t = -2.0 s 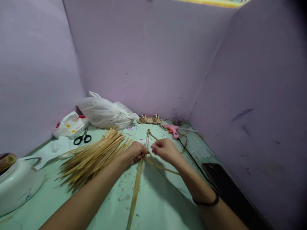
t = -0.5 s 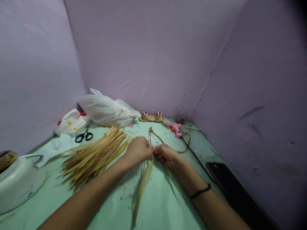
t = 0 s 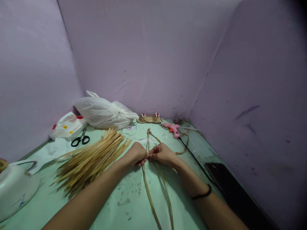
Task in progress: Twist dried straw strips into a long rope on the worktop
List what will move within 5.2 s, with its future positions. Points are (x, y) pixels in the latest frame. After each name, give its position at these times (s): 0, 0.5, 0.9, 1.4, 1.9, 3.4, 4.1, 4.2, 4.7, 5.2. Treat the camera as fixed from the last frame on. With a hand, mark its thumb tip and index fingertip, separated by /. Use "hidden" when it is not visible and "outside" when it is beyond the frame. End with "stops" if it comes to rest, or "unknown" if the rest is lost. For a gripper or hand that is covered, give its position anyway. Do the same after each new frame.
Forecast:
left hand: (148, 157)/(147, 159) (148, 157)/(146, 158) (146, 154)/(144, 156) (144, 158)/(143, 161) (148, 164)/(148, 160) (150, 158)/(146, 158) (147, 164)/(147, 163) unknown
right hand: (150, 157)/(151, 160) (149, 163)/(149, 162) (154, 150)/(153, 151) (146, 155)/(148, 159) (149, 159)/(149, 158) (154, 151)/(153, 154) (149, 160)/(149, 160) stops

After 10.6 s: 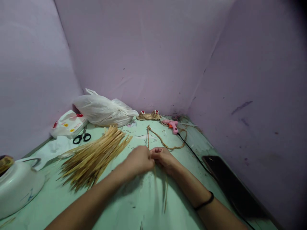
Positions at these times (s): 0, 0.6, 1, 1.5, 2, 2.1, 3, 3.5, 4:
right hand: (150, 158)/(150, 157) (151, 156)/(151, 156) (151, 159)/(151, 156) (155, 161)/(154, 163) (152, 157)/(151, 159) (153, 152)/(151, 153) (151, 160)/(149, 160) (149, 160)/(150, 160) (153, 164)/(151, 167)

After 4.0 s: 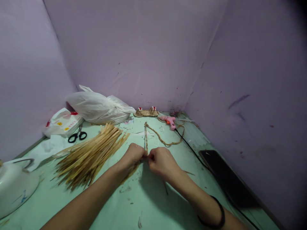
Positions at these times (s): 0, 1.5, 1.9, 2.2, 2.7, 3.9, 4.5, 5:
right hand: (151, 160)/(149, 163) (148, 157)/(148, 156) (148, 158)/(149, 158) (148, 157)/(147, 157) (151, 159)/(151, 161) (150, 160)/(149, 158) (147, 161)/(147, 159) (147, 168)/(145, 171)

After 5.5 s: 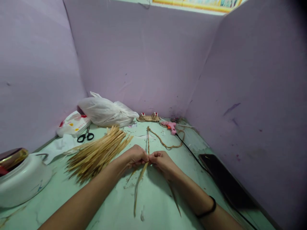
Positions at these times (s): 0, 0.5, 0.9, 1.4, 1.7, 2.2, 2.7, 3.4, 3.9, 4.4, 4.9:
dried straw strip: hidden hidden hidden (125, 159) (124, 167) (123, 171) (125, 185) (151, 189) (168, 184) (168, 187) (169, 188)
left hand: (147, 161)/(145, 161) (124, 138)/(125, 138) (121, 142)/(121, 142) (131, 156)/(130, 157) (134, 163)/(136, 163) (139, 160)/(141, 161) (143, 163)/(144, 163) (151, 159)/(145, 163) (159, 157)/(150, 160) (156, 158)/(146, 158) (150, 161)/(146, 159)

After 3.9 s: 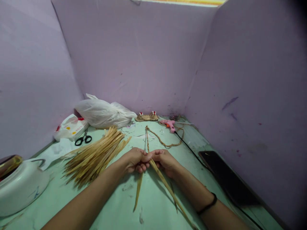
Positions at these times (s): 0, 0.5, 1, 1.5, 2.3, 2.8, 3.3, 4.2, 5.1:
dried straw strip: (167, 185) (167, 188) (168, 189) (168, 194) (169, 202) (168, 201) (171, 202) (142, 203) (142, 206)
left hand: (157, 157)/(148, 160) (154, 158)/(144, 159) (148, 162)/(144, 160) (147, 163)/(142, 160) (143, 162)/(141, 167) (150, 164)/(147, 170) (145, 163)/(143, 164) (145, 162)/(143, 162) (146, 166)/(143, 168)
right hand: (149, 159)/(148, 159) (149, 160)/(149, 161) (152, 160)/(152, 163) (150, 168)/(147, 172) (149, 162)/(148, 163) (147, 160)/(149, 161) (146, 162)/(146, 162) (150, 156)/(151, 161) (146, 162)/(148, 167)

